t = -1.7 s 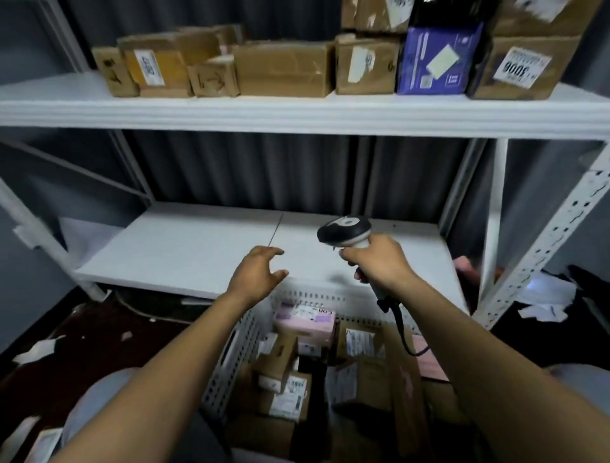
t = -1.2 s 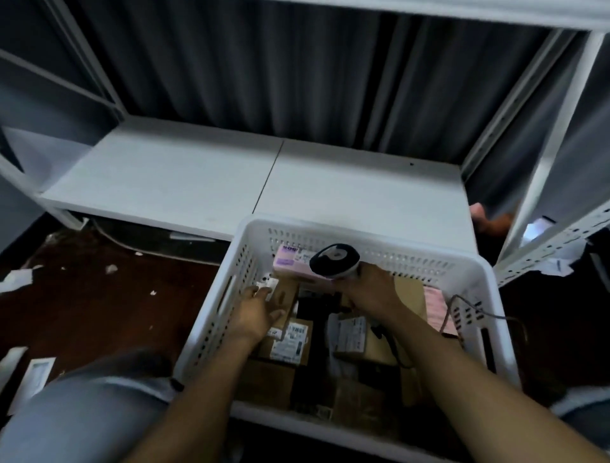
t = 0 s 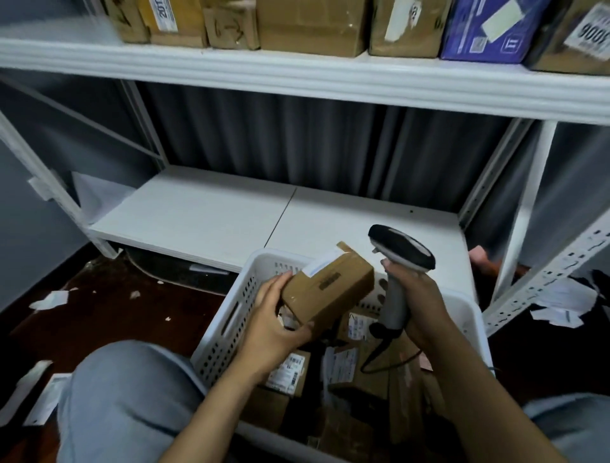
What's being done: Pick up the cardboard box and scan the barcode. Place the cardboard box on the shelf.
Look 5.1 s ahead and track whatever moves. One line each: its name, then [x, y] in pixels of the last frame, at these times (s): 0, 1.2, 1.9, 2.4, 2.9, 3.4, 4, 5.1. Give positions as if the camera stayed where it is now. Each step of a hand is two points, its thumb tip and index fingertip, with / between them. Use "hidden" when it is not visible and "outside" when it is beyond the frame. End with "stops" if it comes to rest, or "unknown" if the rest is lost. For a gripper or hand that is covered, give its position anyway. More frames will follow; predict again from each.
black and grey barcode scanner: [400, 251] [420, 242] [412, 247] [427, 245] [415, 245] [397, 241] [402, 235] outside
small cardboard box marked 4-2: [329, 287] [346, 258] [342, 276] [353, 259] [326, 250] [288, 226] [293, 225] outside
left hand: [316, 326]/[293, 272] [315, 265]/[299, 234] [332, 302]/[312, 258] [335, 291]/[296, 226] [309, 278]/[290, 237] [279, 253]/[252, 217] [288, 249]/[256, 213] outside
right hand: [382, 262]/[382, 259] [398, 248]/[392, 246] [390, 256]/[388, 255] [399, 258]/[397, 255] [399, 264]/[399, 266] [393, 268]/[400, 280] [400, 260]/[407, 273] outside

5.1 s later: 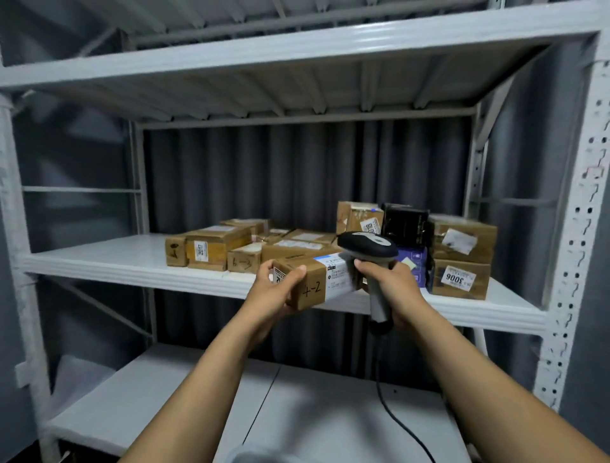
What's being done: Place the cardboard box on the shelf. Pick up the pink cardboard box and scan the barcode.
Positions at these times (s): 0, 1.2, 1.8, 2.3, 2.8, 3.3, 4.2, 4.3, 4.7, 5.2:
black and grey barcode scanner: [368, 248] [391, 204] [386, 206] [377, 242] [346, 375] [336, 452] outside outside [368, 438] [386, 391]
small cardboard box marked 4-2: [315, 278] [331, 219] [336, 225] [324, 225] [301, 233] stops
pink cardboard box: outside outside outside outside outside outside outside outside outside [323, 425]
left hand: [305, 268]/[286, 260] [341, 240]/[326, 203] [342, 240]/[329, 204] [319, 256]/[316, 230] [292, 405]/[294, 381] outside outside outside outside/[282, 451] [297, 449]/[281, 402]
right hand: [352, 262]/[356, 259] [383, 215]/[388, 216] [380, 220]/[384, 221] [373, 260]/[376, 262] [349, 401]/[353, 407] outside outside outside [359, 459]/[363, 450] [367, 408]/[370, 399]

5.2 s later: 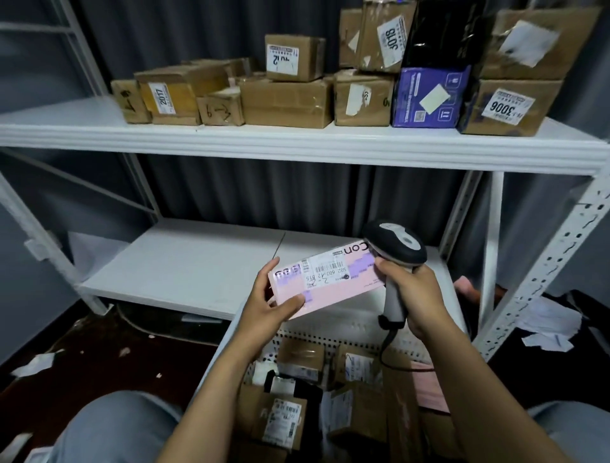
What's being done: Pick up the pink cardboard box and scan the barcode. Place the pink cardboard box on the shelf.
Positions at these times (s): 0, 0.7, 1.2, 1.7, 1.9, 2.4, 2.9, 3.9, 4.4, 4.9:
black and grey barcode scanner: [396, 244] [359, 261] [374, 252] [373, 220] [364, 198] [337, 77] outside outside outside outside
pink cardboard box: [326, 278] [279, 271] [284, 270] [290, 248] [294, 227] [263, 126] outside [333, 25] [323, 10] outside
left hand: [300, 299]/[280, 259] [267, 293]/[248, 266] [271, 293]/[251, 265] [269, 266]/[253, 248] [267, 234]/[261, 224] [233, 119]/[231, 112] [307, 2]/outside [344, 56]/[322, 5] [343, 46]/outside [328, 12]/outside
right hand: [373, 261]/[377, 252] [357, 282]/[361, 286] [371, 273]/[380, 284] [360, 244]/[360, 239] [351, 221]/[351, 208] [322, 100]/[329, 89] [402, 2]/[410, 12] [413, 12]/[418, 16] [394, 15]/[399, 16] [390, 9]/[395, 10]

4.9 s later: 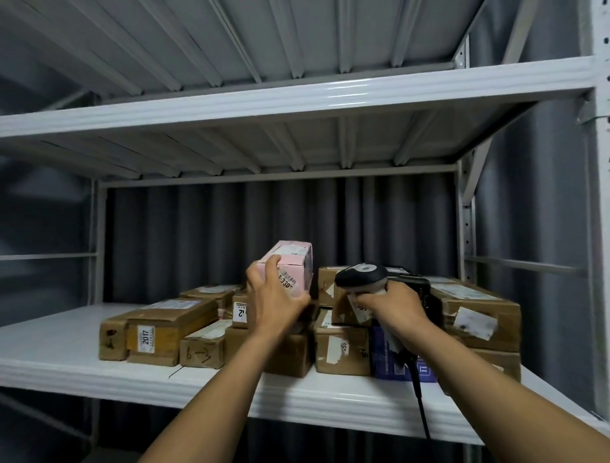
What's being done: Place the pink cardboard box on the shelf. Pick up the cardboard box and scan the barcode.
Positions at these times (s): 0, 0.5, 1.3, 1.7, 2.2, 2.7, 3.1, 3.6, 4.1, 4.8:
black and grey barcode scanner: [362, 278] [357, 266] [355, 266] [352, 272] [342, 272] [354, 283] [359, 288] [359, 403] outside outside
small cardboard box marked 4-2: [242, 309] [242, 309] [242, 309] [242, 309] [261, 297] [277, 311] [298, 313] [289, 319] stops
pink cardboard box: [289, 266] [304, 272] [307, 283] [309, 294] [302, 292] stops
left hand: [306, 290]/[278, 255] [316, 292]/[300, 257] [321, 299]/[301, 267] [303, 303]/[300, 276] [268, 301]/[252, 281] [289, 320]/[268, 293] [306, 319]/[286, 291] [285, 444]/[278, 400] outside outside
right hand: [356, 297]/[360, 294] [349, 283]/[356, 284] [350, 278]/[365, 279] [349, 281]/[361, 286] [337, 286]/[348, 287] [348, 301]/[360, 305] [353, 308]/[360, 312] [352, 429]/[361, 432] outside outside

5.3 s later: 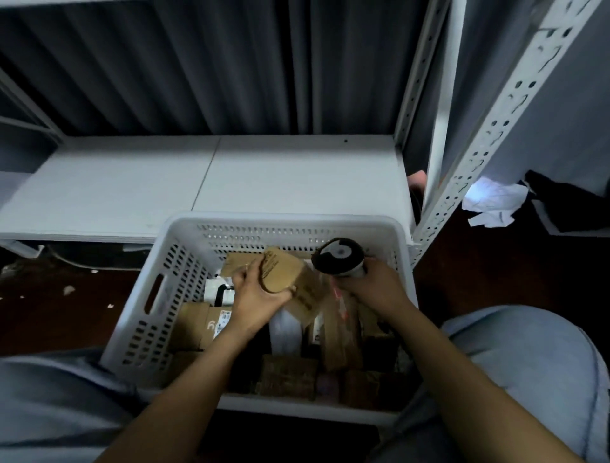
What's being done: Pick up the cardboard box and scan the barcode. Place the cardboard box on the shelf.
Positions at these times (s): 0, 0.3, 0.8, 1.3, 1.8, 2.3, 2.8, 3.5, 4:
black and grey barcode scanner: [339, 258] [333, 231] [302, 195] [288, 211] [275, 221] [289, 209] [289, 164] outside outside
cardboard box with printed text and white label: [292, 283] [264, 245] [215, 250] [196, 248] [190, 242] [204, 242] [186, 217] outside hidden
left hand: [292, 288]/[263, 253] [251, 240]/[241, 230] [238, 271]/[216, 233] [201, 254]/[185, 235] [193, 216]/[184, 202] [199, 214]/[190, 201] [160, 193]/[163, 190] outside unknown
right hand: [335, 277]/[343, 275] [314, 249]/[321, 241] [286, 216]/[294, 208] [285, 239]/[291, 246] [279, 251]/[292, 249] [292, 239]/[306, 243] [278, 202]/[286, 204] outside outside

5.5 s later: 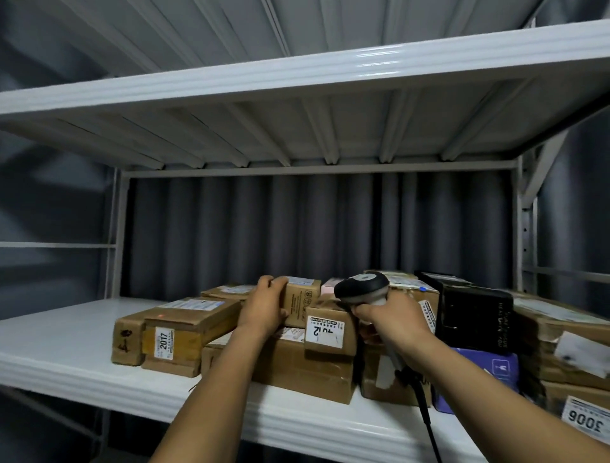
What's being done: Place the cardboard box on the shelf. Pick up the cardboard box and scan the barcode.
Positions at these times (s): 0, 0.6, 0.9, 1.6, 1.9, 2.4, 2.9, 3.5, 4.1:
black and grey barcode scanner: [362, 288] [389, 352] outside outside outside outside outside outside outside
left hand: [284, 307]/[285, 273] [293, 374]/[289, 328] outside outside outside outside outside outside outside
right hand: [354, 307]/[358, 312] [393, 391]/[394, 398] outside outside outside outside outside outside outside

